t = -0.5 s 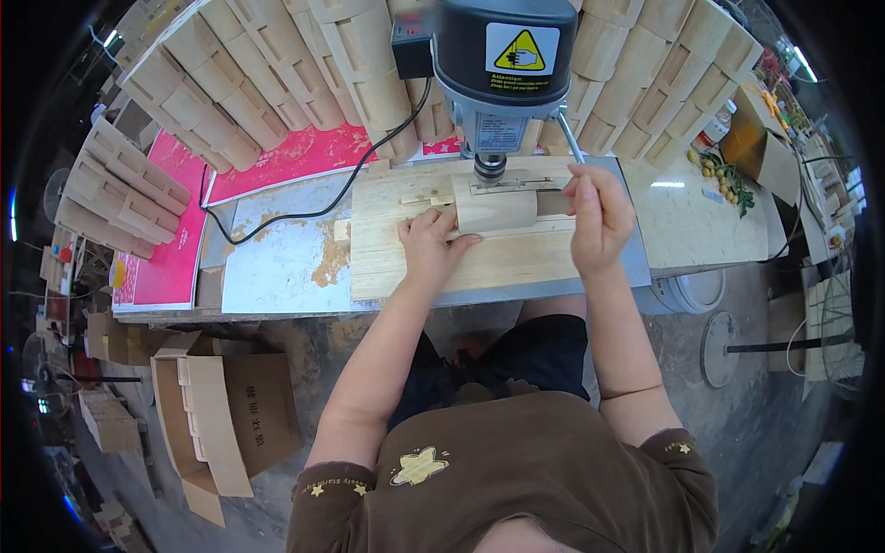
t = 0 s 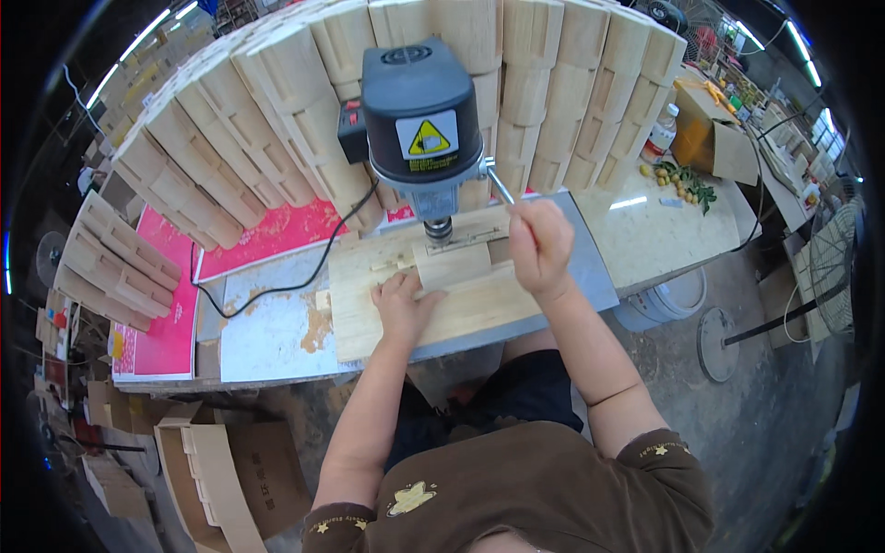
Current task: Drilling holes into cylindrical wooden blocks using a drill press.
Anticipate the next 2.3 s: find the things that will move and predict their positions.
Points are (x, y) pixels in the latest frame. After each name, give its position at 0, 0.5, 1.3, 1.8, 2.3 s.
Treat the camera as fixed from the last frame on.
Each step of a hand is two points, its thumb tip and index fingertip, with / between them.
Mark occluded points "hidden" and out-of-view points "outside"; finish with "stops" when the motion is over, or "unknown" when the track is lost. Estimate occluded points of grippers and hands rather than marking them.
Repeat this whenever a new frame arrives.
cylindrical wooden block: (454, 263) (459, 254) (373, 342) (405, 334) (451, 296)
wooden drilling jig with guide strip: (496, 249) (507, 242) (466, 322) (473, 320) (499, 287)
drill press feed lever with red knob: (501, 187) (497, 113) hidden hidden hidden
left hand: (440, 296)/(425, 275) (448, 281)/(430, 262) (342, 326)/(346, 349) (375, 327)/(379, 339) (443, 336)/(413, 300)
right hand: (507, 216)/(508, 210) (503, 150)/(497, 138) (501, 302)/(496, 286) (505, 305)/(500, 286) (511, 280)/(507, 258)

